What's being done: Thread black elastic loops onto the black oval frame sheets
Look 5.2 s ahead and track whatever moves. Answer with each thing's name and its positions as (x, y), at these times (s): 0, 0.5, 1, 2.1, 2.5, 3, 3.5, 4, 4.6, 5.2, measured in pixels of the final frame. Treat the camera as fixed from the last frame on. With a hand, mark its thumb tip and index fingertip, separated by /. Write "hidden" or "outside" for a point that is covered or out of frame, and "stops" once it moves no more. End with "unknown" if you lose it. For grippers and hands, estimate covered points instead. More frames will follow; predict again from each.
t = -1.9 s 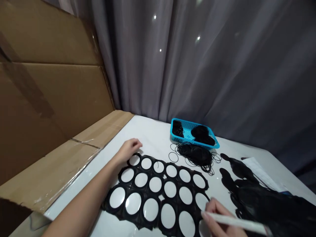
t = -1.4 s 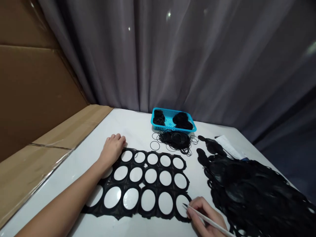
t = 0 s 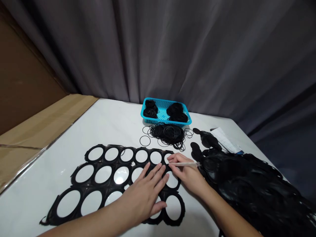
metal tweezers: (184, 165) (208, 148) (197, 180) (220, 162) (210, 215) (226, 205) (204, 231) outside (235, 184) (235, 190)
left hand: (166, 205)/(171, 176) (167, 204)/(171, 177) (161, 214)/(168, 190) (161, 216)/(171, 197) outside/(172, 225) outside/(173, 227) outside/(175, 227) outside/(174, 227) outside/(172, 228) (195, 192)/(195, 196)
right hand: (171, 163)/(172, 168) (199, 145)/(198, 149) (179, 181)/(182, 187) (205, 158)/(204, 161) (184, 208)/(186, 214) (200, 195)/(203, 206) (179, 224)/(182, 233) (178, 227)/outside (209, 174)/(215, 182) (240, 192)/(238, 187)

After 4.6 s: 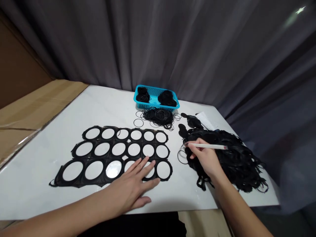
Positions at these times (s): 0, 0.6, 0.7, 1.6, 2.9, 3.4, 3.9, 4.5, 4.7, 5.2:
metal tweezers: (206, 146) (206, 150) (222, 158) (181, 158) (168, 144) (162, 151) (168, 141) (161, 135) (160, 135) (156, 148)
small bunch of black elastic loops: hidden hidden hidden hidden hidden (149, 151) (160, 137) (149, 136) stops
left hand: (148, 197)/(160, 181) (179, 159)/(179, 161) (178, 156)/(178, 159) (137, 187)/(143, 180) (138, 190)/(146, 167) (139, 178)/(146, 161) (138, 178)/(146, 162) (145, 162)/(146, 146) stops
right hand: (189, 142)/(193, 148) (208, 150)/(208, 148) (215, 153)/(215, 152) (162, 161)/(167, 165) (156, 146)/(161, 151) (149, 155)/(153, 158) (164, 140)/(162, 143) (148, 139)/(153, 141) (147, 140)/(153, 142) (147, 144)/(149, 148)

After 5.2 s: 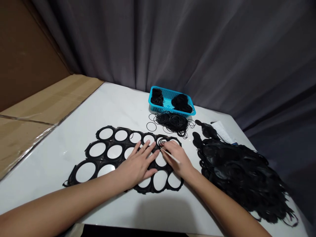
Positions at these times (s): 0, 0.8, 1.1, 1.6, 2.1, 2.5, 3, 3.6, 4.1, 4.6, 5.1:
metal tweezers: (171, 156) (205, 131) (196, 137) (160, 141) (157, 147) (194, 124) (165, 157) (157, 168) (192, 139) (162, 180) (161, 186)
small bunch of black elastic loops: (162, 142) (187, 134) (174, 139) (150, 139) (149, 139) (179, 131) (148, 155) (147, 155) (171, 143) (147, 170) (148, 169)
left hand: (157, 169)/(159, 151) (156, 170)/(159, 151) (145, 163)/(145, 147) (142, 162)/(144, 148) (142, 164)/(144, 148) (141, 163)/(142, 147) (138, 186)/(144, 168) (137, 184)/(144, 168) (137, 187)/(143, 172) (136, 212)/(141, 193) (135, 211)/(142, 194)
right hand: (162, 150)/(163, 154) (188, 129)/(193, 131) (179, 132)/(184, 133) (147, 143)/(153, 146) (146, 147)/(148, 151) (176, 121)/(180, 126) (148, 160)/(155, 164) (145, 166)/(148, 173) (173, 138)/(180, 142) (146, 185)/(151, 191) (145, 189)/(148, 197)

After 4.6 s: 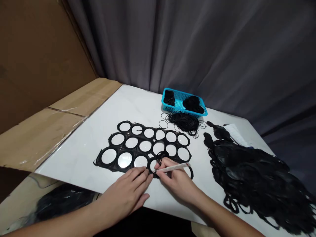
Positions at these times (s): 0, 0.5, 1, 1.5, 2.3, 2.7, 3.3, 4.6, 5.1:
metal tweezers: (173, 168) (172, 173) (202, 134) (160, 150) (146, 185) (167, 149) (158, 166) (160, 145) (152, 167)
small bunch of black elastic loops: (160, 158) (160, 157) (182, 138) (147, 155) (142, 162) (151, 149) (143, 163) (147, 146) (146, 146)
left hand: (149, 191)/(154, 177) (148, 190)/(155, 178) (147, 191)/(155, 179) (131, 188)/(138, 176) (130, 187)/(138, 177) (130, 187)/(138, 177) (131, 187)/(140, 177) (138, 168)/(144, 157) (137, 168)/(144, 157)
right hand: (158, 170)/(163, 175) (157, 174)/(160, 180) (182, 133)/(186, 139) (144, 159)/(152, 161) (148, 165)/(145, 170) (153, 153)/(158, 157) (144, 170)/(147, 175) (147, 151)/(151, 154) (147, 155)/(145, 160)

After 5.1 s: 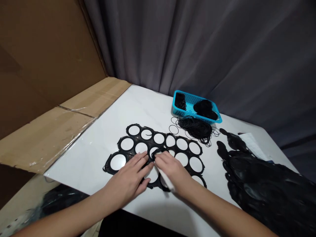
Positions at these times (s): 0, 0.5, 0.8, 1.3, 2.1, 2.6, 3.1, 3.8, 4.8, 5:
metal tweezers: (164, 176) (190, 123) (178, 129) (173, 136) (187, 110) (167, 123) (182, 107) (187, 118) (149, 149) (166, 114)
small bunch of black elastic loops: (157, 152) (172, 130) (162, 136) (160, 137) (169, 119) (152, 130) (168, 118) (172, 121) hidden hidden
left hand: (148, 176)/(155, 164) (152, 165)/(157, 156) (156, 158)/(158, 147) (154, 158)/(157, 146) (153, 158)/(157, 148) (139, 153)/(142, 143) stops
right hand: (158, 163)/(156, 168) (172, 126)/(178, 128) (163, 134)/(169, 136) (160, 141)/(165, 143) (171, 116)/(176, 117) (151, 127)/(159, 129) (165, 114)/(172, 114) (171, 120)/(173, 125) (148, 138)/(146, 141) (163, 118)/(160, 121)

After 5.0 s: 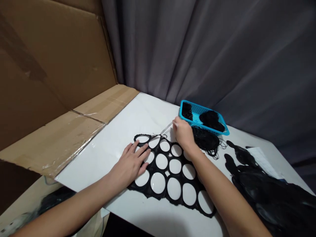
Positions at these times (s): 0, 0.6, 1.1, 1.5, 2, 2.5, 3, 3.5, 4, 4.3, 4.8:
metal tweezers: (175, 123) (153, 136) (149, 143) (167, 116) (189, 138) (163, 156) (161, 157) (180, 130) (152, 141) (146, 150) (153, 140)
left hand: (146, 162)/(150, 152) (137, 152)/(139, 146) (136, 151)/(139, 147) (136, 151)/(139, 150) (143, 165)/(147, 160) (138, 179)/(148, 167) (138, 180)/(148, 167) (137, 179)/(146, 168) (130, 178)/(132, 164) (129, 176)/(133, 163) (129, 175)/(133, 163)
right hand: (172, 127)/(169, 130) (142, 140)/(145, 143) (142, 144)/(141, 147) (162, 119)/(163, 121) (172, 137)/(177, 140) (150, 160)/(153, 164) (149, 162)/(153, 167) (170, 134)/(171, 137) (138, 149)/(144, 151) (134, 156)/(139, 160) (149, 138)/(149, 143)

